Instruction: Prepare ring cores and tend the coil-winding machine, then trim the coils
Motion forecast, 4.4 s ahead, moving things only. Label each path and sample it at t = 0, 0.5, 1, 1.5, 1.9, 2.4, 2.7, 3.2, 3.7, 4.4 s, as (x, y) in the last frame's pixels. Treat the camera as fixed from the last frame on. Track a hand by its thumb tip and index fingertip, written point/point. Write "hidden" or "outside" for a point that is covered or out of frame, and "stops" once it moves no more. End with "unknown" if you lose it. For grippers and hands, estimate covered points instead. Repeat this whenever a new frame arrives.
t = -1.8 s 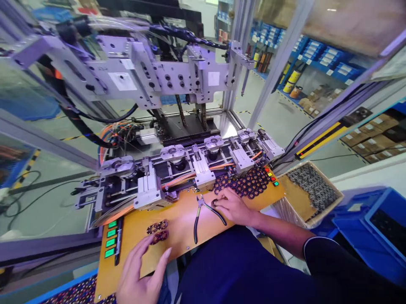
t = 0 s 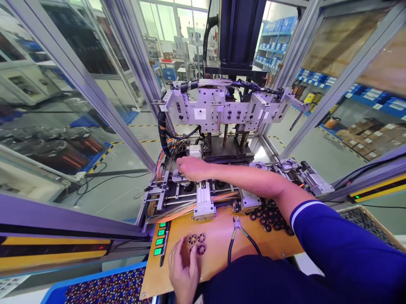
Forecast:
bare black ring core: hidden hidden hidden hidden (272, 227) (254, 243) (238, 250) (222, 166) stops
left hand: (193, 248)/(185, 238) (193, 247)/(186, 238) (193, 247)/(186, 239) (191, 187)/(187, 176) (199, 189)/(181, 172) (255, 261)/(244, 236) (242, 259)/(235, 242) (193, 245)/(178, 236) (194, 244)/(181, 235) (195, 244)/(182, 235)
right hand: (182, 174)/(183, 173) (182, 176)/(183, 174) (190, 181)/(189, 181) (245, 201)/(229, 193) (275, 233)/(272, 229) (259, 247)/(256, 245) (243, 256)/(242, 255) (223, 169)/(223, 170) (225, 170)/(223, 172) (234, 176)/(225, 173)

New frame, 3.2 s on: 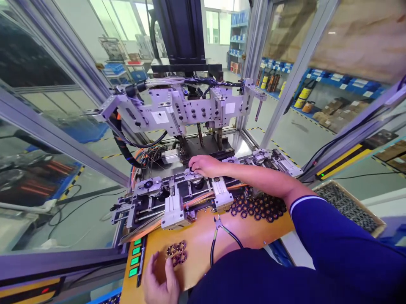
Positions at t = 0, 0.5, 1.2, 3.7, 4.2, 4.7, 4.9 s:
right hand: (193, 172)/(193, 173) (196, 172)/(195, 175) (204, 177)/(194, 176) (240, 162)/(229, 163) (239, 166)/(229, 165) (244, 218)/(245, 217) (240, 225)/(240, 225)

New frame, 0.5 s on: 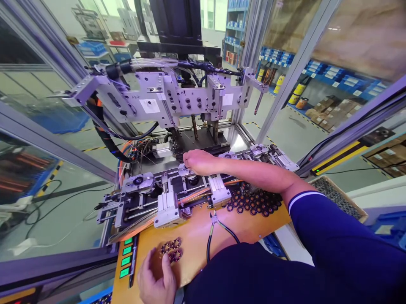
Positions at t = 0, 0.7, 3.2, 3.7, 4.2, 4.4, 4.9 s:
bare black ring core: hidden hidden hidden hidden (240, 209) (237, 216) (223, 248)
right hand: (192, 167)/(190, 170) (200, 173)/(190, 172) (237, 158)/(226, 158) (237, 161)/(227, 161) (241, 214)/(241, 212) (237, 220)/(237, 220) (230, 256)/(225, 253)

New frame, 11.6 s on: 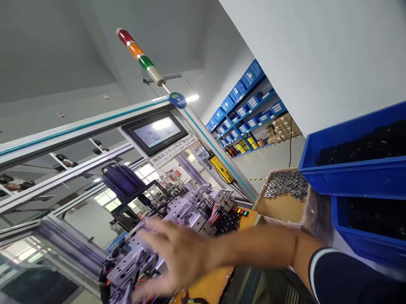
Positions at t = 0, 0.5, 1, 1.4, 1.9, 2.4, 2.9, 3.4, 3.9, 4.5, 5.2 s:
right hand: (131, 293)/(134, 234) (182, 299)/(180, 294) outside outside unknown

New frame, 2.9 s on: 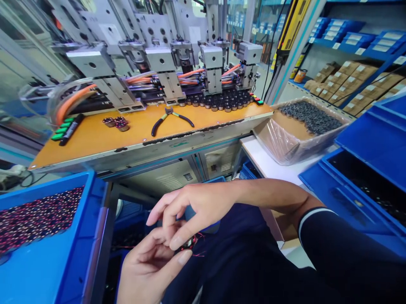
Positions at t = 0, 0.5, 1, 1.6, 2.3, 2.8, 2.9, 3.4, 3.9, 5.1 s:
copper-wound ring coil: (185, 243) (178, 244) (177, 246) (172, 256) (174, 248) (177, 236) (174, 235) (176, 241) (182, 240) (178, 234)
left hand: (187, 249)/(178, 232) (183, 246)/(175, 236) (184, 253)/(173, 235) (182, 265)/(177, 247) (177, 260)/(177, 233) (183, 243)/(178, 225) (177, 242)/(176, 229) (174, 246)/(176, 233) (178, 242)/(187, 235) (174, 237)/(180, 227)
right hand: (170, 248)/(169, 242) (177, 240)/(182, 234) (183, 235)/(183, 239) (194, 248)/(192, 244) (182, 245)/(181, 241) (181, 235)/(186, 234) (181, 235)/(184, 235) (177, 257)/(184, 245) (182, 268)/(191, 246) (187, 233)/(189, 235)

